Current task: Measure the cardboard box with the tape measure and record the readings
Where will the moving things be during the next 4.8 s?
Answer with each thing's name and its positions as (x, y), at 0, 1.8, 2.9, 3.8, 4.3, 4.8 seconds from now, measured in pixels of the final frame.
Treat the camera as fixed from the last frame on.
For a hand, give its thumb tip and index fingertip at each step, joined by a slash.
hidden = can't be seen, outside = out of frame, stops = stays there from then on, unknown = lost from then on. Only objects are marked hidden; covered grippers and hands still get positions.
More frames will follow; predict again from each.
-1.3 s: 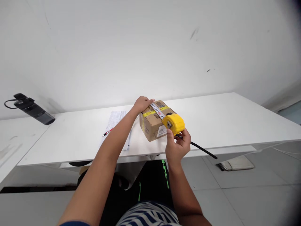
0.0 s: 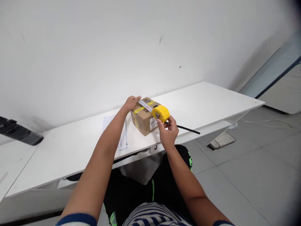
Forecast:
yellow tape measure: (161, 113) hidden (110, 126) (114, 127) stops
red and black pen: hidden (109, 133) (130, 135) stops
right hand: (158, 119)/(163, 114) (117, 131)/(114, 126) (121, 140)/(130, 143) stops

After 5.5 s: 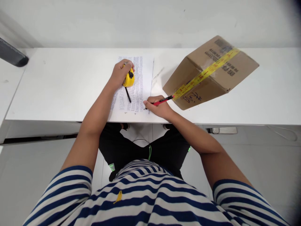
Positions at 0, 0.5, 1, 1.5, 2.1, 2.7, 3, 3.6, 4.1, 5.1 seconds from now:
cardboard box with yellow tape: (209, 73) (209, 73) (209, 73) (209, 73) (209, 73) (209, 73) (209, 73) (209, 73) (209, 73) (213, 68)
yellow tape measure: (129, 77) (129, 75) (128, 73) (224, 122) (268, 82) outside outside (250, 6) (252, 9) (243, 128)
red and black pen: (160, 102) (169, 107) (154, 90) stops
right hand: (141, 101)/(153, 107) (149, 93)/(163, 99) (149, 88)/(146, 76) (185, 123)/(244, 108) (276, 86)/(299, 70) outside outside (248, 6)/outside (259, 3)/outside (252, 133)/(236, 122)

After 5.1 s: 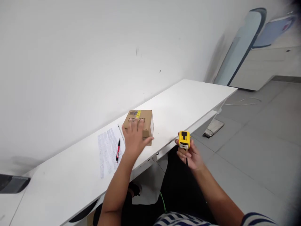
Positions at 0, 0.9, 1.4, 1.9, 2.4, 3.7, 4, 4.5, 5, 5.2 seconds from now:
cardboard box with yellow tape: (140, 126) (141, 137) (141, 137) (141, 137) (141, 137) (141, 137) (141, 137) (141, 137) (141, 138) (144, 134)
yellow tape measure: (184, 139) (166, 142) (164, 135) (151, 115) (155, 112) (156, 113) (160, 111) (135, 129) (126, 141) (129, 134)
left hand: (152, 137)/(144, 122) (140, 158)/(137, 153) (125, 154)/(124, 165) (129, 136)/(128, 146) (129, 135)/(128, 145) (130, 136)/(129, 145) (129, 136)/(129, 146) (129, 138)/(130, 147) (129, 143)/(132, 147) (126, 143)/(131, 146)
right hand: (187, 140)/(180, 137) (169, 147)/(159, 135) (162, 142)/(169, 118) (152, 120)/(154, 108) (157, 117)/(156, 107) (159, 116)/(158, 108) (164, 115)/(166, 104) (139, 133)/(139, 118) (130, 143)/(127, 131) (133, 136)/(131, 127)

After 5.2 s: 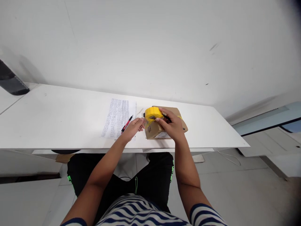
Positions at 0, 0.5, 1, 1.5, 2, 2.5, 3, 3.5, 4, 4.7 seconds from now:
cardboard box with yellow tape: (165, 123) (188, 111) (183, 113) stops
yellow tape measure: (153, 114) (156, 101) (119, 105) (126, 110) stops
red and black pen: (127, 124) (127, 124) (128, 125) (144, 138) (144, 136) (144, 137) (144, 138) (144, 137) (146, 136) (147, 136)
left hand: (144, 120)/(145, 124) (135, 100)/(139, 107) (118, 95)/(122, 101) (128, 110)/(127, 109) (131, 113)/(130, 112) (130, 112)/(129, 111) stops
right hand: (157, 118)/(159, 109) (158, 107)/(154, 103) (135, 119)/(130, 113) (131, 133)/(133, 134) (129, 134)/(136, 142) (130, 135)/(138, 141) (130, 135)/(139, 142) (130, 135)/(139, 142) (132, 132)/(136, 140) (132, 133)/(140, 141)

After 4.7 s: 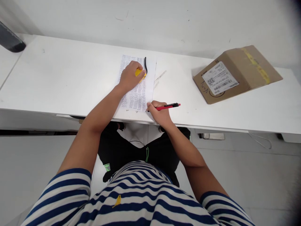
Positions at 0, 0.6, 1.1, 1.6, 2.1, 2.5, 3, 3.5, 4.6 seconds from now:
right hand: (145, 102)/(154, 112) (143, 103)/(155, 113) (147, 100)/(152, 111) (144, 104)/(156, 113) (145, 104)/(156, 112) (147, 101)/(154, 112) (148, 103)/(157, 113) (146, 103)/(157, 112) (148, 95)/(149, 107)

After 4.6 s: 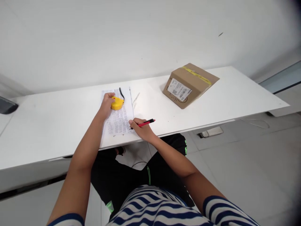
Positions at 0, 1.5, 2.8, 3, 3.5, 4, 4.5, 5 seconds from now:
red and black pen: (143, 124) (137, 105) stops
right hand: (128, 120)/(134, 129) (131, 104)/(128, 98) stops

